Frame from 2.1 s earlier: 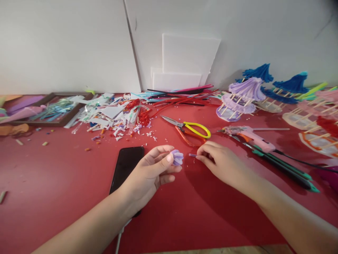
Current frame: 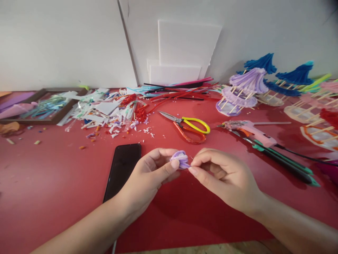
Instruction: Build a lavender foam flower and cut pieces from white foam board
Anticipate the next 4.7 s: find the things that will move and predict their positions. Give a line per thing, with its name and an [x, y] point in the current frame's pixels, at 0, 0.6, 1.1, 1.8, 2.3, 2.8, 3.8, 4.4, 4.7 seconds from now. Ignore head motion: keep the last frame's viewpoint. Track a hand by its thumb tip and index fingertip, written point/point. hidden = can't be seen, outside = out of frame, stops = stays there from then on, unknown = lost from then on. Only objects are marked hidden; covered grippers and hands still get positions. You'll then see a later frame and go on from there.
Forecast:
lavender and white flower bud: [180, 159] [192, 181] [192, 188] [186, 165] [183, 165] [182, 166] [182, 172] [184, 175] [182, 170]
left hand: [179, 160]/[179, 156] [189, 183]/[188, 173] [193, 190]/[191, 181] [188, 177]/[185, 157] [186, 176]/[185, 157] [183, 176]/[182, 157] [188, 180]/[187, 162] [189, 186]/[191, 163] [188, 182]/[184, 155]
right hand: [192, 167]/[194, 172] [195, 186]/[192, 169] [193, 189]/[193, 180] [192, 174]/[193, 167] [193, 173]/[190, 166] [192, 175]/[188, 166] [195, 179]/[189, 176] [196, 181]/[190, 178] [197, 178]/[191, 171]

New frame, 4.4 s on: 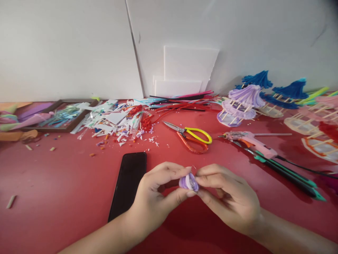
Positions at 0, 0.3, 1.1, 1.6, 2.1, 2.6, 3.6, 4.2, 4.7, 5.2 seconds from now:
lavender and white flower bud: [189, 183] [187, 178] [193, 183] [193, 186] [191, 183] [185, 175] [181, 179] [181, 178] [180, 178] [178, 173]
left hand: [194, 193]/[195, 172] [193, 189]/[189, 164] [193, 190]/[193, 168] [193, 187]/[198, 174] [197, 197]/[193, 172] [190, 181]/[186, 165] [191, 182]/[189, 177] [191, 182]/[189, 176] [191, 181]/[188, 176] [187, 176]/[185, 170]
right hand: [200, 189]/[195, 186] [201, 186]/[195, 179] [204, 185]/[201, 188] [206, 185]/[201, 190] [204, 185]/[197, 187] [202, 157]/[196, 159] [120, 131]/[119, 125] [120, 134]/[120, 129] [122, 134]/[122, 129] [130, 114]/[133, 117]

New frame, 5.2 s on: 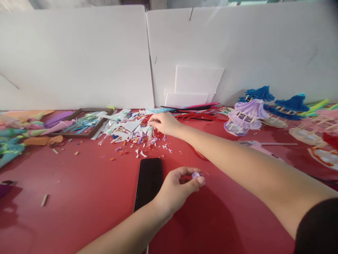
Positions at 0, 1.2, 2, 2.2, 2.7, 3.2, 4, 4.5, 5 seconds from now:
lavender and white flower bud: [196, 176] [198, 166] [198, 166] [198, 166] [199, 167] [203, 172] [203, 174] [207, 181] [206, 178]
left hand: [207, 177]/[202, 174] [199, 167]/[199, 159] [199, 169]/[197, 159] [198, 168]/[197, 160] [197, 167]/[195, 155] [199, 170]/[201, 164] [200, 168]/[205, 171] [204, 174]/[210, 178] [204, 171]/[209, 178]
right hand: [148, 122]/[150, 125] [209, 169]/[208, 172] [208, 172]/[206, 174] [205, 173]/[203, 175] [208, 174]/[209, 176] [207, 176]/[207, 166] [206, 178]/[197, 167] [210, 181]/[202, 176] [207, 183]/[204, 175]

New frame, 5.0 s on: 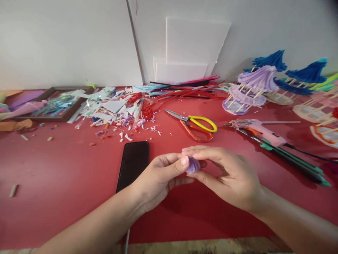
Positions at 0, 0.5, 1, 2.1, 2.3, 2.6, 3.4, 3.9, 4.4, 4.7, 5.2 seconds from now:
lavender and white flower bud: [192, 165] [190, 166] [188, 161] [189, 163] [190, 165] [188, 160] [192, 156] [191, 155] [189, 161] [188, 157] [187, 160]
left hand: [190, 157]/[197, 165] [185, 156]/[193, 159] [184, 155]/[190, 158] [189, 159]/[196, 161] [192, 161]/[199, 161] [189, 157]/[196, 157] [188, 159]/[190, 154] [187, 156]/[188, 151] [187, 154]/[190, 151] [186, 155]/[187, 147] [188, 158]/[190, 151]
right hand: [194, 169]/[189, 161] [195, 168]/[185, 159] [193, 164]/[185, 153] [195, 165]/[196, 168] [198, 169]/[196, 172] [191, 175]/[190, 161] [194, 163]/[192, 141] [194, 163]/[188, 147] [193, 167]/[186, 152] [194, 161]/[189, 154] [194, 161]/[189, 163]

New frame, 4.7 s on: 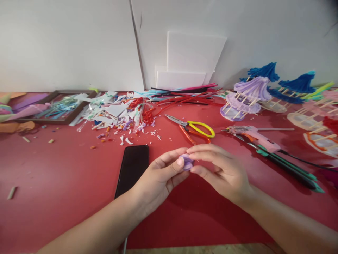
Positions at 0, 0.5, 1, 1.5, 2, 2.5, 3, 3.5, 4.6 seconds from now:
lavender and white flower bud: [186, 162] [186, 164] [184, 160] [186, 159] [184, 159] [190, 166] [188, 161] [277, 60] [267, 66]
left hand: [185, 159]/[186, 152] [187, 162]/[188, 155] [183, 158]/[183, 153] [185, 160]/[186, 153] [188, 163]/[189, 158] [190, 164]/[192, 159] [191, 166]/[183, 149] [171, 152]/[174, 149] [172, 151]/[173, 149]
right hand: [192, 166]/[188, 159] [192, 165]/[188, 167] [192, 163]/[187, 160] [192, 164]/[189, 160] [195, 166]/[186, 164] [193, 166]/[192, 164] [193, 166]/[185, 152] [274, 64]/[267, 63] [310, 22]/[262, 66]

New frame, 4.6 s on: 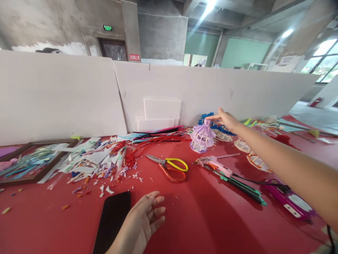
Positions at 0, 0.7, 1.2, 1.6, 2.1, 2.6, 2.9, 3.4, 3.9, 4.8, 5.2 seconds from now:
lavender and white flower bud: [208, 121] [180, 162] [162, 200] [162, 199] [166, 203] [164, 205] [163, 204] [164, 204] [167, 207] [168, 211] [168, 211]
left hand: [155, 195]/[156, 192] [152, 190]/[156, 189] [162, 199]/[163, 191] [163, 199]/[161, 194] [163, 200]/[168, 194] [166, 202]/[171, 195] [166, 202]/[171, 197] [163, 199]/[169, 195] [163, 201]/[166, 197] [167, 209]/[162, 202] [167, 210]/[162, 203]
right hand: [216, 105]/[206, 121] [181, 165]/[181, 145] [167, 209]/[164, 192] [179, 193]/[183, 207] [172, 203]/[164, 194] [168, 207]/[159, 196] [167, 208]/[158, 199] [169, 206]/[160, 197] [169, 213]/[159, 199] [168, 217]/[156, 204] [173, 215]/[159, 200]

